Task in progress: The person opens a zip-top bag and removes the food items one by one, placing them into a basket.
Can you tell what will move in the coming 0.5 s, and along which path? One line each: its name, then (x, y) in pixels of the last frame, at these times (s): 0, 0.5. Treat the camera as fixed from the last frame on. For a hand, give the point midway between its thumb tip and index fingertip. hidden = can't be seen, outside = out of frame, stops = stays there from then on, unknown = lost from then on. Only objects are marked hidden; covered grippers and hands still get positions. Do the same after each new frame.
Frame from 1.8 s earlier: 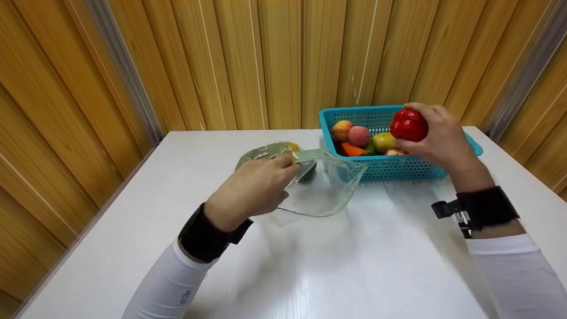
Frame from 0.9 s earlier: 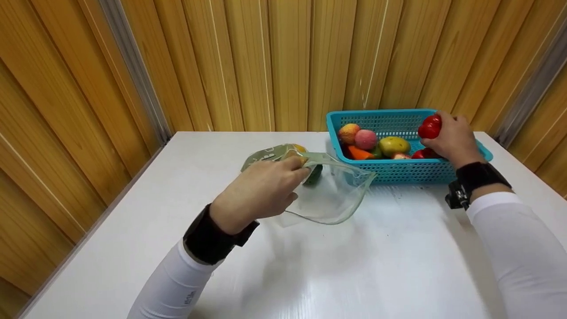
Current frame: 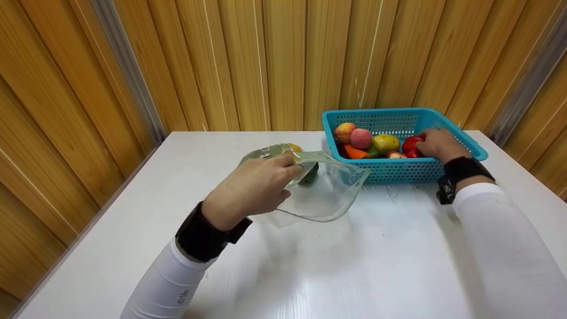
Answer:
right hand: (426, 143) (411, 133)

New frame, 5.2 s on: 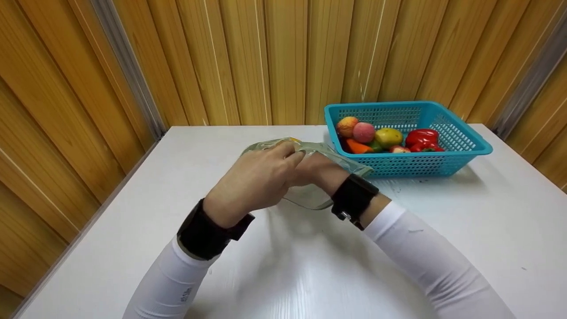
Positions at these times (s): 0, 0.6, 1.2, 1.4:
round white vegetable: hidden (297, 171) (327, 172) (351, 162)
left hand: (296, 172) (285, 163) stops

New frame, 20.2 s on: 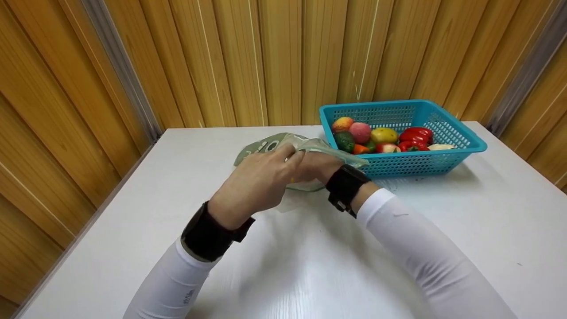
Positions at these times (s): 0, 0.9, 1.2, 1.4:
yellow bell pepper: hidden (305, 172) (316, 178) (324, 175)

